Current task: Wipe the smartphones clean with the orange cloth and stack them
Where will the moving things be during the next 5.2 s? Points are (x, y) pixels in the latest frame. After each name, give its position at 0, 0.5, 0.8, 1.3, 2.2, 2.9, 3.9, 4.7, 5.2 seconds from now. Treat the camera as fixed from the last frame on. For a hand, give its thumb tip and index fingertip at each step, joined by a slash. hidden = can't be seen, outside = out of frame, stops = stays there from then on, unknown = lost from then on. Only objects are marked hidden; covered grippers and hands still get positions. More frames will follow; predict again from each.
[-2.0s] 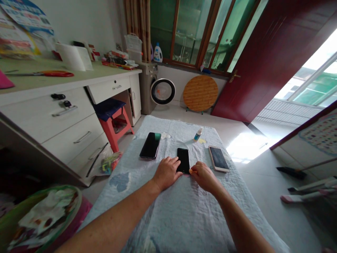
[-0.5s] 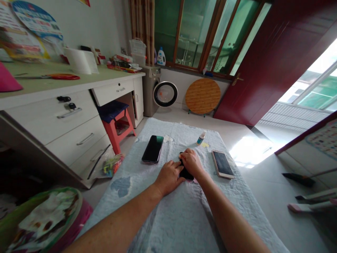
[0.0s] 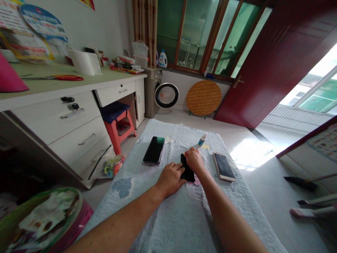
small orange cloth: (185, 155) (185, 158) (185, 160) (182, 162) hidden hidden (194, 162) (188, 165) (184, 154)
right hand: (186, 154)/(185, 157) (183, 158)/(180, 160) (187, 159)/(184, 161) (185, 162)/(182, 163) (181, 162)/(179, 165) (182, 154)/(179, 156) (195, 161)/(193, 163) (191, 164)/(188, 166) (185, 155)/(183, 157)

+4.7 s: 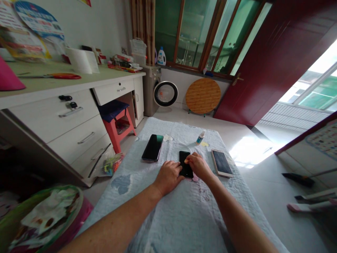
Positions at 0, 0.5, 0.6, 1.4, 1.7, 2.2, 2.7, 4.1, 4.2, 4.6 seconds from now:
small orange cloth: (186, 162) (183, 151) (182, 155) hidden hidden hidden (183, 153) (183, 149) (187, 149) (192, 152)
left hand: (186, 178)/(184, 170) (186, 178)/(184, 170) (186, 178)/(183, 168) (183, 177)/(179, 151) (183, 176)/(178, 150) (181, 174)/(178, 152) (186, 178)/(185, 174) stops
right hand: (189, 161)/(187, 163) (184, 152)/(181, 154) (183, 155)/(180, 157) (180, 158)/(178, 160) (180, 161)/(178, 164) (182, 173)/(177, 176) (186, 153)/(181, 155) (185, 149)/(182, 151) (188, 149)/(185, 151) (192, 151)/(191, 155)

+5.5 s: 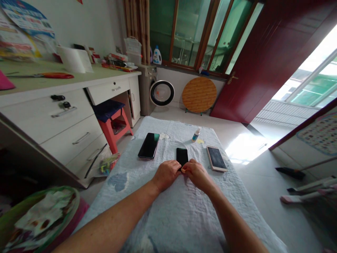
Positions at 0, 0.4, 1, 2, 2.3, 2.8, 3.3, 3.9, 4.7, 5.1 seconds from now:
small orange cloth: (183, 171) (185, 152) (177, 154) (178, 174) (181, 174) (186, 173) (188, 172) (191, 170) (188, 163) (181, 174)
left hand: (182, 172)/(181, 171) (181, 172)/(180, 172) (180, 171)/(180, 163) (175, 167)/(182, 163) (176, 167)/(182, 163) (175, 169)/(182, 164) (176, 169)/(182, 163) (175, 172)/(182, 164) (179, 173)/(182, 164) (179, 173)/(181, 164)
right hand: (187, 170)/(183, 172) (187, 151)/(183, 152) (180, 154)/(176, 155) (181, 173)/(178, 175) (178, 172)/(176, 171) (187, 173)/(186, 173) (178, 171)/(177, 171) (192, 171)/(192, 172) (189, 164)/(188, 165) (182, 174)/(183, 178)

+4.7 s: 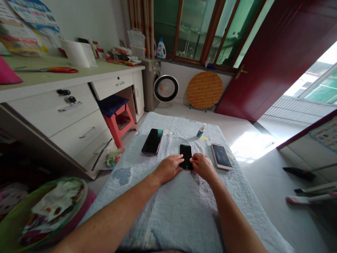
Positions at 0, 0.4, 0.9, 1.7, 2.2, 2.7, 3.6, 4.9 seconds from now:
silver smartphone with black front: (186, 157) (186, 156) (186, 158) (183, 159) (184, 150) (185, 157) stops
small orange cloth: (192, 160) (185, 171) (188, 156) hidden hidden (182, 144) (189, 146) (187, 159)
left hand: (182, 169)/(185, 161) (182, 169)/(185, 161) (182, 169)/(186, 159) (183, 169)/(180, 144) (183, 168)/(180, 144) (185, 169)/(184, 156) stops
right hand: (193, 161)/(192, 162) (186, 171)/(187, 175) (192, 158)/(186, 159) (179, 159)/(177, 161) (182, 162)/(178, 165) (185, 144)/(181, 147) (189, 146)/(188, 149) (189, 159)/(185, 161)

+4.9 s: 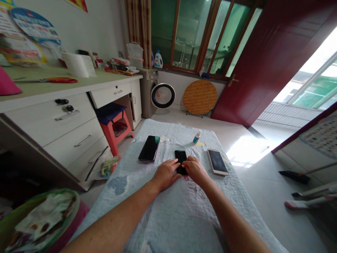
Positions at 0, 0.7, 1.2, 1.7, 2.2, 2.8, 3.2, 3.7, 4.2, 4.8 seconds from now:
silver smartphone with black front: (181, 162) (182, 165) (180, 160) (181, 163) (183, 163) (182, 162) (181, 160) (177, 159) (176, 157) (178, 159)
small orange cloth: (183, 165) (181, 169) (179, 171) (183, 162) (191, 165) (191, 166) (191, 164) (185, 166) (183, 169) (187, 166)
left hand: (181, 175)/(181, 165) (181, 175)/(180, 160) (181, 174)/(179, 159) (181, 175)/(180, 162) (181, 176)/(178, 163) (180, 176)/(179, 163) (182, 175)/(179, 165) (180, 170)/(179, 161) (175, 165)/(176, 162) (176, 167)/(175, 156)
right hand: (185, 165)/(182, 168) (178, 152)/(176, 155) (181, 172)/(178, 176) (185, 163)/(180, 163) (191, 163)/(189, 167) (190, 164)/(188, 165) (190, 161)/(188, 161) (185, 165)/(181, 160) (181, 166)/(178, 164) (184, 163)/(182, 165)

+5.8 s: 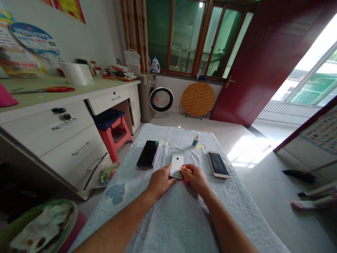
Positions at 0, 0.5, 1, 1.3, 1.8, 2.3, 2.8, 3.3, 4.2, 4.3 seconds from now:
small orange cloth: (185, 172) (185, 172) (189, 169) (180, 171) (180, 168) (179, 155) (180, 154) (181, 153) (184, 153) (184, 153)
right hand: (182, 168)/(181, 171) (183, 168)/(182, 172) (186, 167)/(185, 169) (182, 172)/(179, 174) (181, 167)/(179, 171) (180, 154)/(179, 158) (176, 154)/(174, 157) (182, 153)/(181, 155) (184, 153)/(184, 155) (185, 153)/(185, 155)

